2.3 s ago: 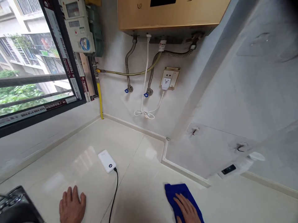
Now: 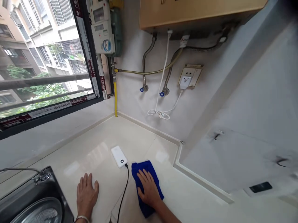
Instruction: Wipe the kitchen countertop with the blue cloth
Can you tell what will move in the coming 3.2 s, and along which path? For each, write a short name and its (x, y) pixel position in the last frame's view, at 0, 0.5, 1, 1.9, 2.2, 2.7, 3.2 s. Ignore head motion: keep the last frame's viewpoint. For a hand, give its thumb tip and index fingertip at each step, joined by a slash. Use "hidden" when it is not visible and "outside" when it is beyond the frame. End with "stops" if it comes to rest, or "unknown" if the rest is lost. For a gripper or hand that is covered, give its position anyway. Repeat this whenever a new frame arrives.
blue cloth: (147, 187) hidden hidden (171, 191) (162, 167) (158, 149) (156, 141)

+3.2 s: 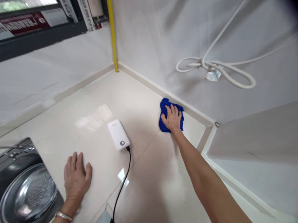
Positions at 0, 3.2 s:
blue cloth: (171, 116) (199, 199)
right hand: (163, 115)/(166, 107) (185, 190)/(194, 175)

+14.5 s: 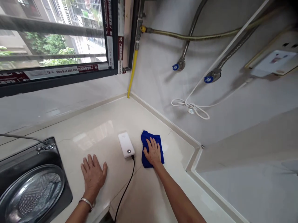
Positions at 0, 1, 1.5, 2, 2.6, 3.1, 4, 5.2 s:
blue cloth: (152, 149) hidden hidden outside (162, 176) (163, 140) (174, 161) hidden

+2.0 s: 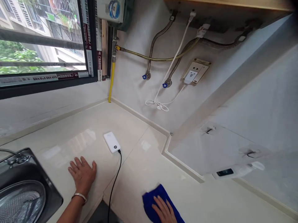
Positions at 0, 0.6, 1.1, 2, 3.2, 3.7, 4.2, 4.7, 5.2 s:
blue cloth: (162, 206) (145, 162) (143, 135) (153, 150) hidden hidden (158, 196) (147, 171) (143, 144)
right hand: outside/(151, 206) (141, 164)/(136, 153) (138, 134)/(137, 128) (148, 147)/(150, 140) unknown

